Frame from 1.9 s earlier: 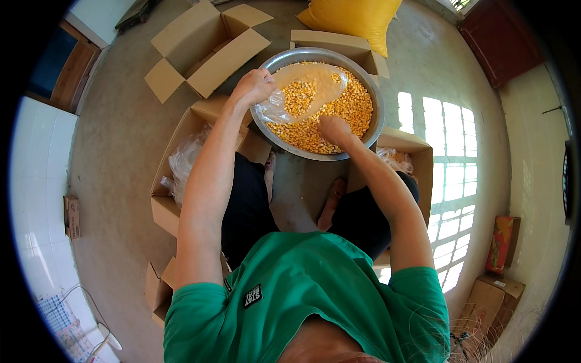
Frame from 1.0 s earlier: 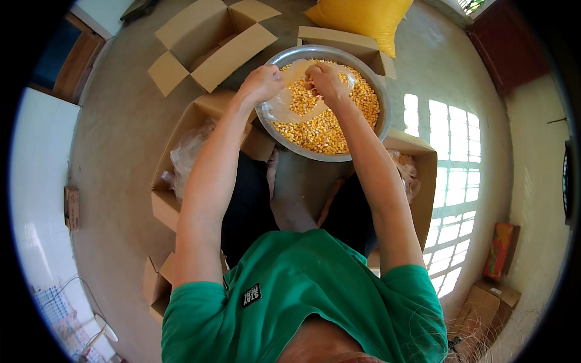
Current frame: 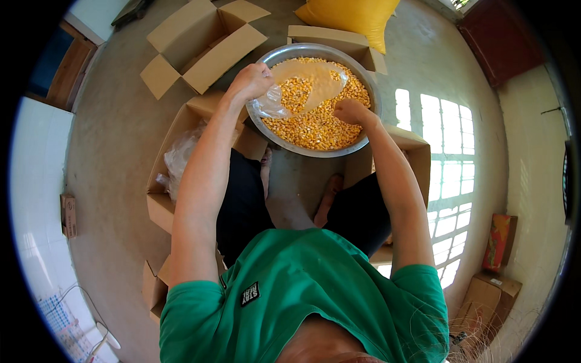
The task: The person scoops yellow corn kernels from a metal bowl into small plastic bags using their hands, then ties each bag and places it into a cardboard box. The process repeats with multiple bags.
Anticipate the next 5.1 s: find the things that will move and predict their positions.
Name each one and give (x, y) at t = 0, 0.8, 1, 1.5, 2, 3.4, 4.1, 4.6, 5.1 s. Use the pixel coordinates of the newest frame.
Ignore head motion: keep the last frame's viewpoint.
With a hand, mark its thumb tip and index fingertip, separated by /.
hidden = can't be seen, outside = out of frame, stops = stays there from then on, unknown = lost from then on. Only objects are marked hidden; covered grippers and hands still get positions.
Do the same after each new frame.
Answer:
right hand: (335, 112)/(336, 115) (300, 127)/(312, 127) (297, 129)/(308, 129) (305, 127)/(311, 127) (317, 126)/(319, 125) (313, 88)/(310, 100) (317, 109)/(323, 101) (308, 123)/(318, 119) (305, 128)/(316, 128)

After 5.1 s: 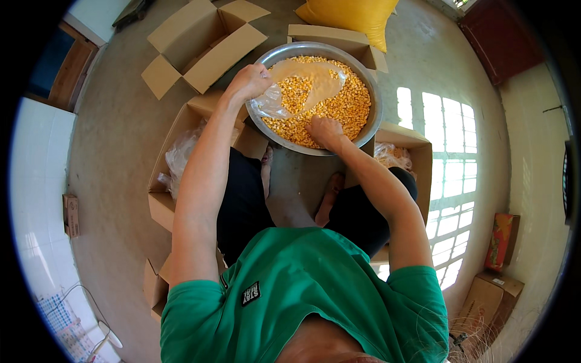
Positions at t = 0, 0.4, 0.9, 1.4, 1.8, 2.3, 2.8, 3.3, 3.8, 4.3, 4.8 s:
right hand: (306, 126)/(317, 126) (311, 125)/(317, 126) (319, 121)/(320, 122) (318, 122)/(320, 125) (315, 84)/(312, 92) (295, 68)/(293, 74) (306, 68)/(301, 78) (332, 106)/(335, 113) (337, 110)/(340, 102) (311, 121)/(321, 118) (307, 126)/(316, 128)

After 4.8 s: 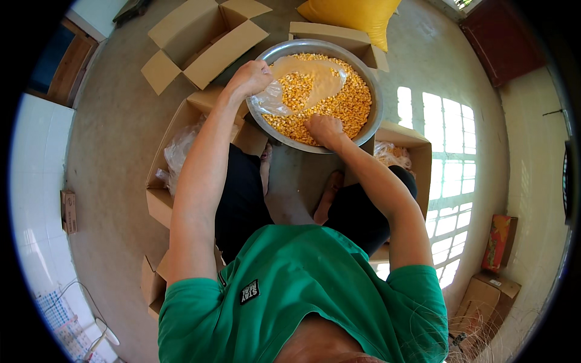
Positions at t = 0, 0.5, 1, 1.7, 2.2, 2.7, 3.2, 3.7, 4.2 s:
right hand: (308, 123)/(317, 126) (314, 118)/(317, 120) (309, 115)/(318, 119) (314, 111)/(321, 115) (304, 85)/(313, 100) (288, 65)/(290, 68) (313, 62)/(308, 68) (345, 84)/(349, 82) (309, 110)/(318, 100)

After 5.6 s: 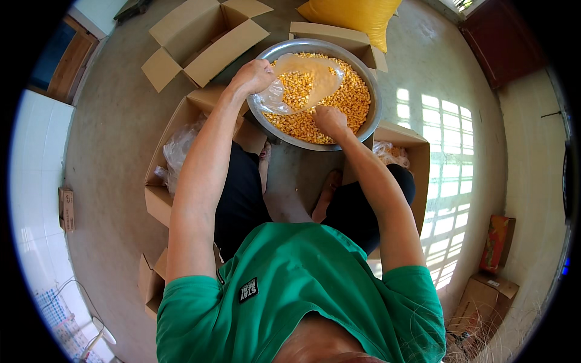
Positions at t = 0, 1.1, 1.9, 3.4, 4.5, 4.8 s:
right hand: (317, 115)/(320, 116) (307, 60)/(305, 70) (320, 66)/(312, 75) (307, 116)/(317, 117) (318, 112)/(322, 117) (320, 113)/(324, 116)

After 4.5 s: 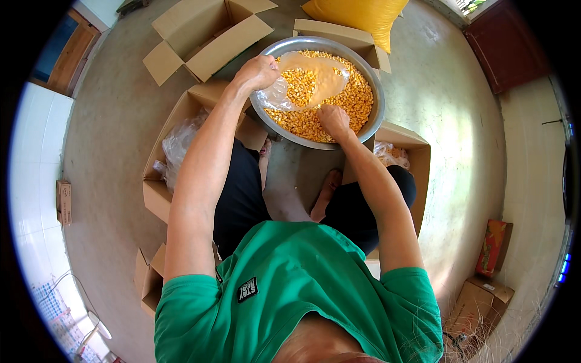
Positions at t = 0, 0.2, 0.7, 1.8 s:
right hand: (319, 111)/(323, 115) (322, 111)/(326, 115) (317, 111)/(320, 120) (311, 80)/(305, 90)

